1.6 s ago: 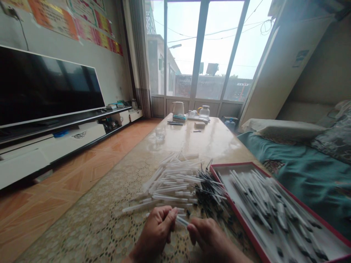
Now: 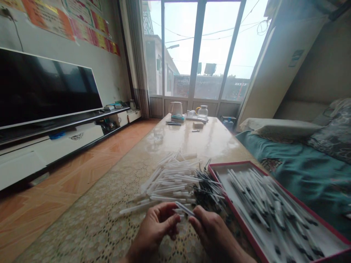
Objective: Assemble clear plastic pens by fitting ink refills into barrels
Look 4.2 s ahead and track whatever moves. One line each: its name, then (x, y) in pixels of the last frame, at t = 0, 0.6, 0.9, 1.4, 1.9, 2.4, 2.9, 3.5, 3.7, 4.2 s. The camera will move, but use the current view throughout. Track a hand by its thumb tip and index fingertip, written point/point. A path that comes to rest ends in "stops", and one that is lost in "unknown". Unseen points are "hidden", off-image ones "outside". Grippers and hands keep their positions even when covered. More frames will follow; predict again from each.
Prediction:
clear plastic pen: (186, 210) (178, 205) (177, 205) (178, 206) (178, 205) (178, 205) (177, 205) (178, 206) (171, 200) (167, 197)
left hand: (184, 215)/(182, 210) (171, 203)/(170, 203) (172, 203)/(171, 203) (172, 204)/(171, 204) (172, 203)/(171, 204) (172, 203)/(171, 205) (172, 203)/(171, 205) (172, 203)/(171, 205) (168, 200)/(166, 200) (162, 196)/(160, 195)
right hand: (191, 217)/(194, 228) (199, 204)/(200, 223) (197, 205)/(198, 221) (196, 206)/(197, 221) (196, 207)/(194, 214) (197, 205)/(197, 221) (195, 207)/(194, 214) (197, 206)/(198, 222) (197, 207)/(197, 210) (204, 201)/(207, 209)

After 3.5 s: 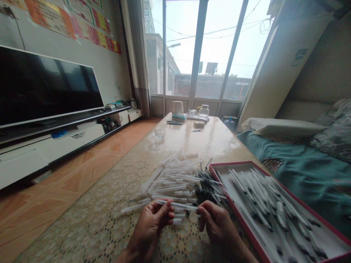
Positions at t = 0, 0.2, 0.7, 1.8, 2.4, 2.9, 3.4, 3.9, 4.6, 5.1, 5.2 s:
clear plastic pen: (179, 205) (172, 200) (168, 196) hidden hidden hidden hidden hidden hidden hidden hidden
clear plastic pen: hidden hidden hidden hidden (237, 193) (186, 207) (186, 226) (183, 223) (184, 219) (184, 224) (185, 224)
left hand: (174, 202)/(172, 204) (169, 199)/(167, 199) (163, 196)/(161, 194) (162, 192)/(155, 184) (164, 193)/(157, 187) (172, 197)/(171, 197) (187, 219)/(182, 231) (181, 208)/(176, 226) (181, 208)/(174, 223) (185, 211)/(177, 225) (187, 212)/(179, 226)
right hand: (198, 205)/(199, 221) (199, 206)/(198, 209) (206, 200)/(208, 209) (231, 192)/(229, 191) (241, 198)/(239, 200) (207, 213)/(203, 218) (191, 230)/(192, 246) (190, 226)/(193, 231) (193, 225)/(195, 232) (190, 230)/(193, 244) (189, 229)/(193, 246)

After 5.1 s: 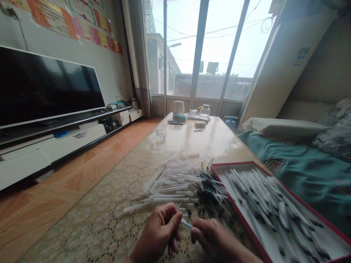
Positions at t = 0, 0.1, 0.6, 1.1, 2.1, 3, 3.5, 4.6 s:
clear plastic pen: (186, 224) (188, 223) (198, 203) (187, 216) (180, 203) stops
left hand: (187, 211)/(180, 224) (189, 211)/(181, 225) (176, 196)/(172, 192) (190, 221)/(190, 215) (175, 202)/(174, 201) stops
right hand: (192, 229)/(195, 243) (191, 228)/(195, 245) (207, 209)/(207, 215) (192, 220)/(187, 205) (201, 205)/(198, 213) (200, 207)/(198, 204) (203, 204)/(203, 224) (202, 206)/(201, 219)

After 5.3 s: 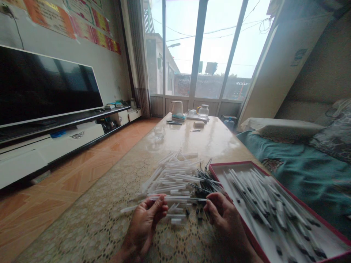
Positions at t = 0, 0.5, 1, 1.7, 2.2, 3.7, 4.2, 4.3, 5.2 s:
ink refill with white plug: (197, 199) (208, 192) (187, 205) (183, 213) stops
clear plastic pen: hidden hidden hidden hidden (240, 185) (184, 227) (198, 202) (192, 205) (179, 207)
left hand: (167, 197)/(164, 198) (167, 197)/(162, 188) (173, 201)/(170, 205) (175, 201)/(170, 193) (175, 200)/(172, 197) (181, 211)/(168, 234) (172, 197)/(170, 184) (177, 203)/(175, 194) (175, 204)/(172, 206)
right hand: (206, 201)/(206, 203) (219, 196)/(221, 205) (202, 205)/(204, 215) (240, 197)/(237, 196) (242, 188)/(242, 190) (193, 230)/(201, 235) (206, 208)/(201, 208) (202, 210)/(197, 207) (200, 206)/(202, 223)

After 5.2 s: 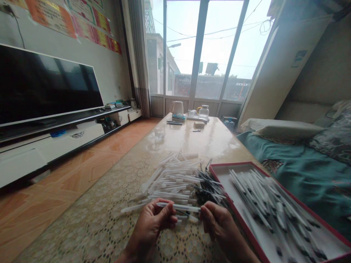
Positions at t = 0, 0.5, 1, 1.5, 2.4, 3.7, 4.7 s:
clear plastic pen: (179, 207) (180, 207) (178, 206) (179, 207) (178, 207) (170, 198) hidden
left hand: (175, 205)/(172, 206) (175, 205)/(172, 206) (175, 204)/(172, 207) (174, 204)/(171, 206) (175, 205)/(170, 206) (168, 197)/(162, 198) (166, 194)/(156, 184)
right hand: (201, 206)/(203, 224) (200, 206)/(201, 220) (200, 207)/(200, 213) (200, 206)/(199, 218) (200, 206)/(200, 221) (207, 202)/(209, 212) (245, 197)/(245, 196)

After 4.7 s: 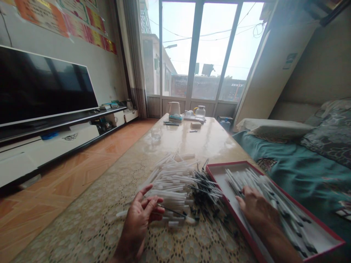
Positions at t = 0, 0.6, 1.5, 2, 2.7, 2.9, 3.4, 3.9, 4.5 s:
clear plastic pen: hidden (237, 188) (182, 220) (179, 226) (182, 226) (183, 223) (183, 228) (204, 197) (180, 220)
left hand: (162, 196)/(153, 186) (162, 197)/(156, 189) (181, 219)/(174, 228) (176, 209)/(171, 231) (180, 216)/(170, 238) (180, 210)/(174, 232) (181, 218)/(173, 242) (166, 197)/(162, 216) (188, 228)/(187, 221)
right hand: (240, 196)/(241, 195) (239, 199)/(240, 198) (193, 229)/(194, 233) (185, 230)/(187, 236) (188, 232)/(193, 241) (192, 227)/(195, 234) (187, 232)/(195, 241) (209, 203)/(212, 214) (186, 225)/(187, 234)

